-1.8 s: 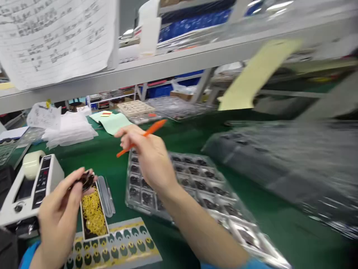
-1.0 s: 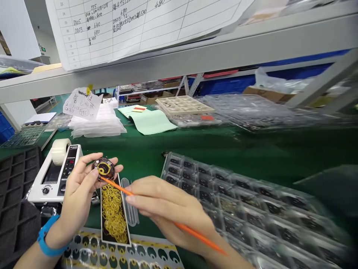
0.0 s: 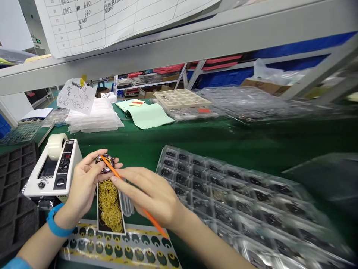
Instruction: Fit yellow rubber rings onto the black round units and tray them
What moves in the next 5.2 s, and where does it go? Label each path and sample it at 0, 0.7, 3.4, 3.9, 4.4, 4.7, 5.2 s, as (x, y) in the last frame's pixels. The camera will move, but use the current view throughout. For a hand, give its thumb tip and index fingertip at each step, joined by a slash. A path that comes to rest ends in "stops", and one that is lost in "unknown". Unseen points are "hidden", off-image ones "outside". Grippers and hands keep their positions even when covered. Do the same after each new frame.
orange plastic stick: (134, 197) (199, 182) (221, 173) (151, 160) (143, 164) (136, 166) (129, 167)
black round unit: (105, 163) (108, 175) hidden (121, 167) (123, 170) (122, 170) (119, 174)
yellow ring: (105, 163) hidden (137, 202) stops
left hand: (109, 161)/(107, 151) (117, 171)/(114, 169) unknown
right hand: (126, 184)/(114, 182) (164, 168)/(146, 178) (219, 172)/(192, 169) (130, 165)/(132, 173) (128, 165)/(129, 174) (129, 165)/(128, 174) (124, 168)/(126, 172)

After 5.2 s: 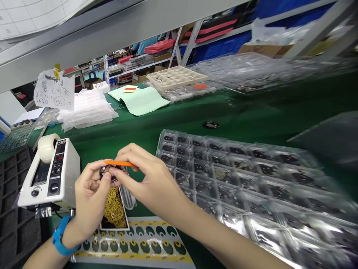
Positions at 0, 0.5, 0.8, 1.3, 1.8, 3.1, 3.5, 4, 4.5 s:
orange plastic stick: (120, 164) (151, 214) (135, 193) (137, 203) (135, 203) (142, 194) (145, 165) (152, 168) (146, 182)
black round unit: (110, 173) (100, 167) (107, 177) (108, 179) (108, 180) (101, 179) (104, 174) (110, 169) (130, 153)
left hand: (112, 171)/(110, 164) (105, 165)/(99, 167) (115, 174)/(108, 168) (109, 180)/(112, 168) (108, 181)/(112, 169) (107, 174)/(109, 175) (108, 173)/(114, 171) (102, 197)/(102, 178) (42, 215)/(48, 226)
right hand: (116, 166)/(117, 170) (121, 173)/(117, 176) (116, 170)/(110, 174) (117, 180)/(111, 179) (118, 176)/(112, 178) (113, 174)/(122, 189) (111, 164)/(133, 189) (111, 177)/(122, 182) (137, 162)/(131, 163)

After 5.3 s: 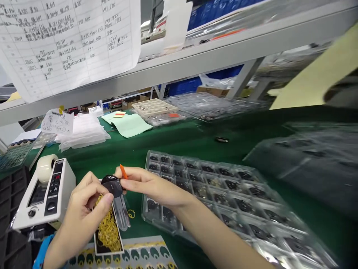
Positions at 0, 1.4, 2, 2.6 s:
orange plastic stick: (124, 173) (121, 177) (129, 174) (126, 186)
black round unit: (112, 186) (110, 189) (114, 187) (110, 201)
left hand: (110, 191)/(110, 204) (105, 189)/(105, 203) (96, 187)/(101, 186) (121, 201)/(120, 189)
right hand: (119, 182)/(121, 189) (113, 183)/(122, 192) (122, 183)/(124, 189) (115, 194)/(123, 201)

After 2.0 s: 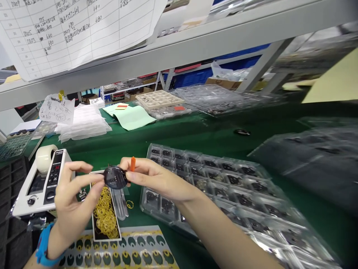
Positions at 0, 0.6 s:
orange plastic stick: (133, 165) (129, 177)
black round unit: (115, 178) (110, 192)
left hand: (96, 178)/(102, 177) (122, 192)/(121, 180)
right hand: (125, 174)/(125, 180) (117, 186)/(124, 192)

